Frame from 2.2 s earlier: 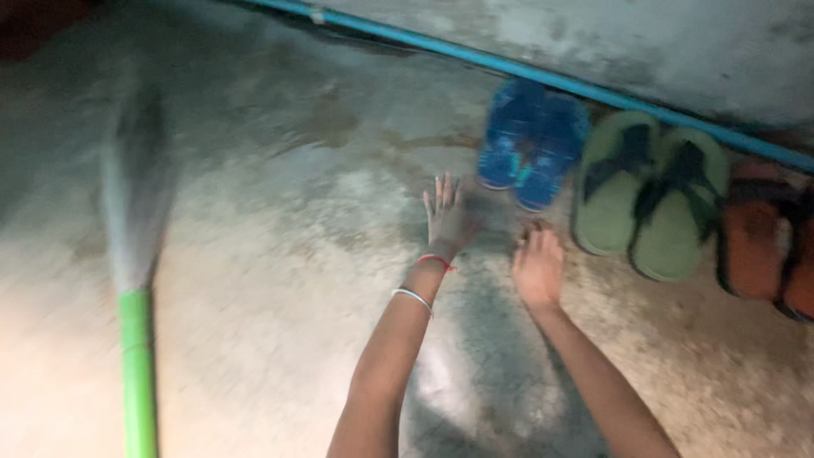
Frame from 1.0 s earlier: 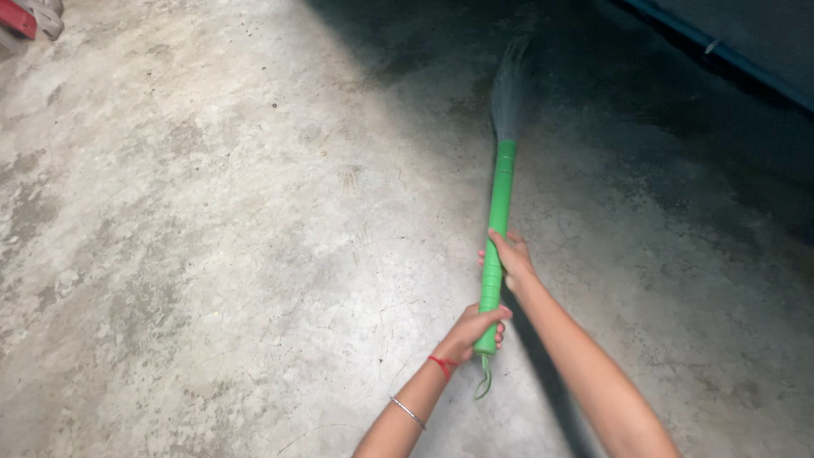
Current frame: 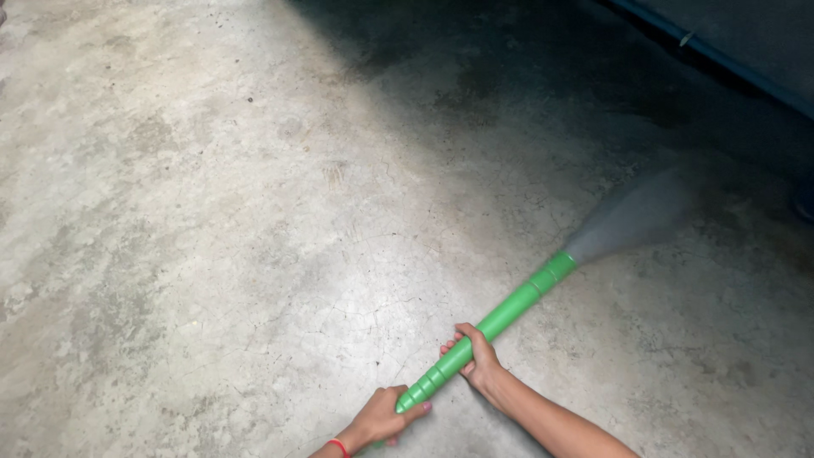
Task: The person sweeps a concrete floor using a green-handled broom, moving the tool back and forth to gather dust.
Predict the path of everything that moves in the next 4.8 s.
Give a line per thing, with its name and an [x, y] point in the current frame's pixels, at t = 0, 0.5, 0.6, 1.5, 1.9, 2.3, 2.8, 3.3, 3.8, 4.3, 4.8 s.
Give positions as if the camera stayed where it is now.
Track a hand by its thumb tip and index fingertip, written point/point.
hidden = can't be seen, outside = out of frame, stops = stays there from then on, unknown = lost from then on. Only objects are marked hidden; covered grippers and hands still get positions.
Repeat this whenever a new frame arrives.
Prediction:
green-handled broom: [537, 285] [491, 192] [526, 173] [526, 167] [554, 143] [624, 202] [558, 197] [553, 210] [650, 314] [543, 291] [611, 321]
left hand: [427, 408]/[413, 410] [461, 369]/[453, 361] [484, 348]/[469, 339] [463, 312]/[427, 252] [465, 312]/[429, 251] [465, 313]/[429, 251] [468, 317]/[432, 256] [466, 318]/[430, 259] [461, 313]/[429, 254] [444, 337]/[431, 297] [436, 378]/[416, 322]
right hand: [458, 325]/[459, 335] [450, 266]/[456, 271] [481, 255]/[481, 256] [518, 242]/[524, 244] [539, 236]/[547, 230] [562, 257]/[567, 259] [530, 276]/[535, 274] [529, 321]/[535, 309] [592, 384]/[596, 398] [508, 380]/[512, 386] [531, 395]/[539, 395]

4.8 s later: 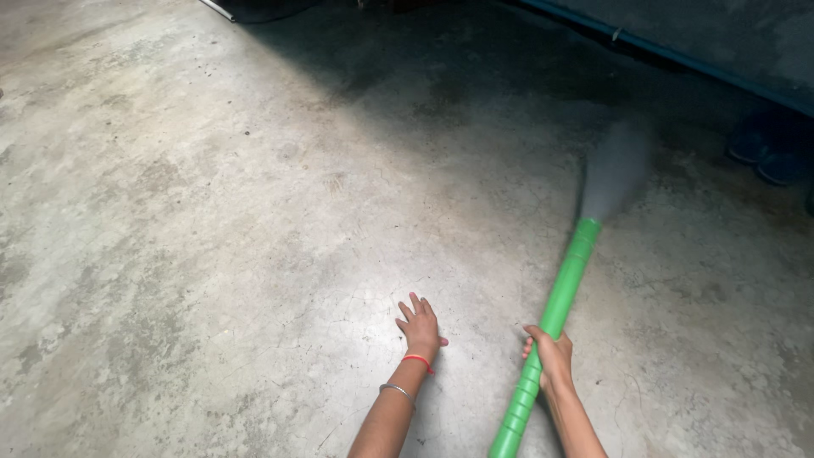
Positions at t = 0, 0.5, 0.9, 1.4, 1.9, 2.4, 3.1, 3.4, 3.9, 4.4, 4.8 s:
green-handled broom: [577, 254] [462, 259] [430, 243] [546, 327] [386, 333] [298, 289] [475, 269] [486, 291] [367, 235] [434, 202] [498, 237]
left hand: [445, 342]/[420, 295] [442, 322]/[428, 298] [434, 307]/[439, 307] [432, 414]/[421, 419] [266, 400]/[245, 387] [219, 396]/[187, 409] [378, 349]/[354, 330] [391, 340]/[366, 327] [319, 316]/[291, 325] [387, 305]/[375, 312] [442, 300]/[420, 303]
right hand: [526, 327]/[533, 328] [447, 344]/[453, 345] [417, 339]/[419, 337] [448, 361]/[450, 363] [445, 377]/[439, 380] [461, 377]/[461, 373] [456, 389]/[469, 370] stops

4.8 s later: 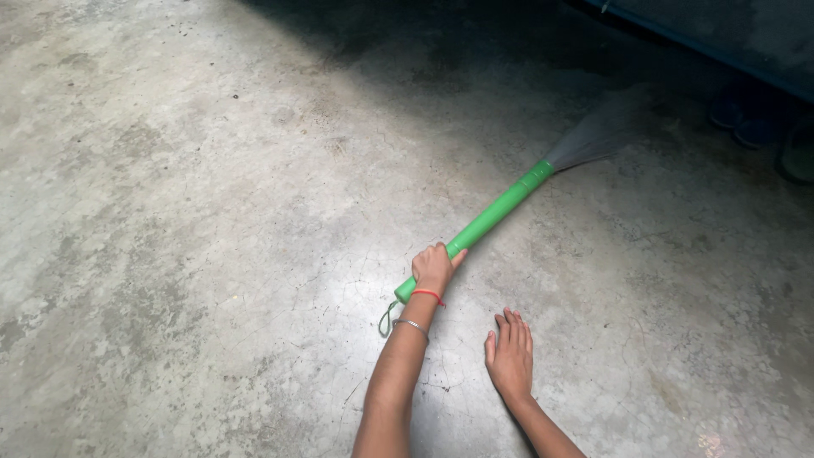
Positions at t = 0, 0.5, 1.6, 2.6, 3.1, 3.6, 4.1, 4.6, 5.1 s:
green-handled broom: [523, 187] [443, 157] [565, 236] [432, 176] [552, 192] [443, 175] [399, 185] [459, 222] [359, 221]
left hand: [467, 251]/[442, 257] [411, 229]/[388, 242] [450, 301]/[432, 286] [355, 294]/[341, 263] [355, 287]/[344, 264] [355, 286]/[343, 269] [356, 285]/[344, 269] [354, 281]/[343, 263] [354, 285]/[342, 270]
right hand: [493, 333]/[502, 316] [496, 332]/[505, 316] [507, 292]/[512, 295] [443, 284]/[446, 273] [535, 270]/[539, 272] [478, 252]/[485, 239] [447, 276]/[449, 252] [461, 321]/[466, 309] [397, 319]/[398, 302]

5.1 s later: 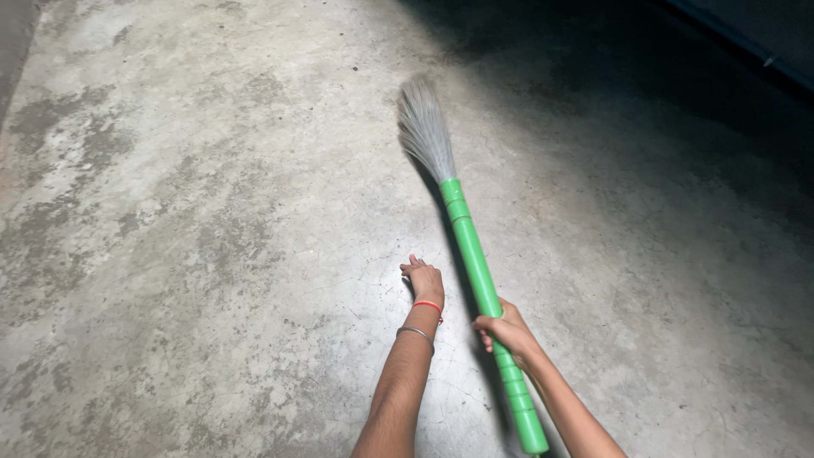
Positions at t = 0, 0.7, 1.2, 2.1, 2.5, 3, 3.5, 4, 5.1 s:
green-handled broom: [460, 218] [744, 282] [665, 247] [744, 214] [709, 167] [626, 127] [626, 91] [710, 150] [591, 91]
left hand: [429, 277]/[420, 260] [430, 279]/[427, 256] [522, 300]/[531, 277] [517, 309]/[529, 284] [519, 294]/[524, 278] [532, 286]/[536, 272] [536, 279]/[540, 263] [507, 273]/[497, 220] [500, 246]/[516, 211]
right hand: [476, 324]/[479, 307] [667, 360]/[678, 357] [635, 349]/[635, 337] [645, 297]/[649, 299] [637, 267]/[640, 268] [614, 240]/[615, 237] [614, 240]/[615, 229] [652, 253]/[655, 253] [588, 234]/[590, 224]

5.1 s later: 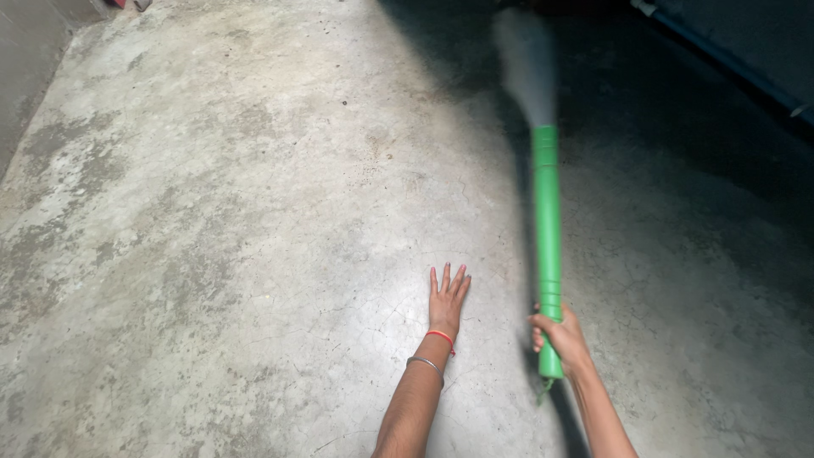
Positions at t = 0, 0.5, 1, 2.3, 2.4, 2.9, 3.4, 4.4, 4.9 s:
green-handled broom: [546, 165] [699, 227] [660, 167] [494, 143] [483, 144] [499, 207] [410, 241] [351, 273] [281, 215]
left hand: [448, 311]/[469, 276] [463, 310]/[479, 284] [472, 330]/[485, 268] [495, 313]/[483, 259] [514, 289]/[483, 253] [450, 281]/[427, 283] [353, 297]/[331, 292] [282, 337]/[257, 333] [263, 283]/[245, 302]
right hand: [529, 320]/[535, 307] [623, 310]/[631, 310] [615, 255]/[629, 253] [545, 252]/[551, 218] [529, 270]/[547, 233] [491, 337]/[498, 317] [514, 348]/[527, 321] stops

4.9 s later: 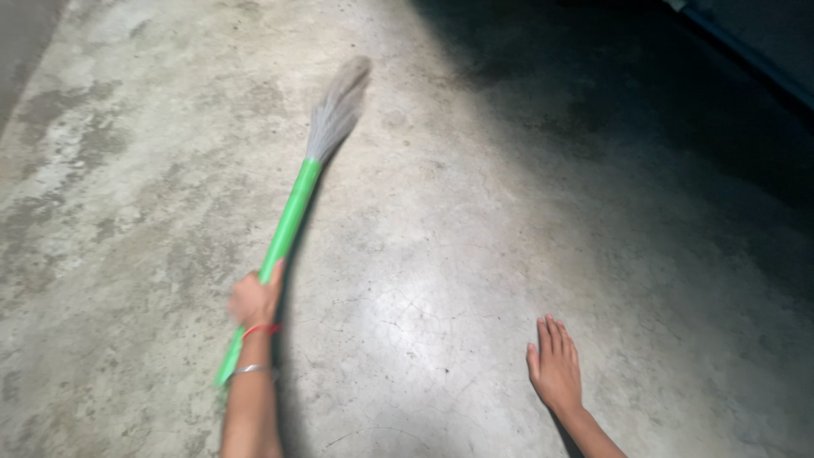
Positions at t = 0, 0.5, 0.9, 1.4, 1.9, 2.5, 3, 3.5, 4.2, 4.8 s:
green-handled broom: [300, 195] [503, 162] [561, 204] [479, 179] [469, 135] [674, 134] [548, 120] [486, 128] [623, 161] [473, 153]
left hand: [281, 263]/[261, 281] [485, 248]/[496, 276] [422, 280]/[417, 234] [427, 280]/[423, 249] [448, 305]/[444, 273] [430, 258]/[428, 232] [429, 268]/[431, 241] [433, 264]/[432, 241] stops
right hand: [531, 346]/[544, 320] [533, 300]/[523, 293] [528, 325]/[532, 326] [471, 301]/[476, 297] [509, 276]/[512, 267] [625, 225]/[628, 226] [584, 220]/[583, 207] [552, 248]/[547, 231] [591, 275]/[595, 274] [507, 290]/[510, 282]

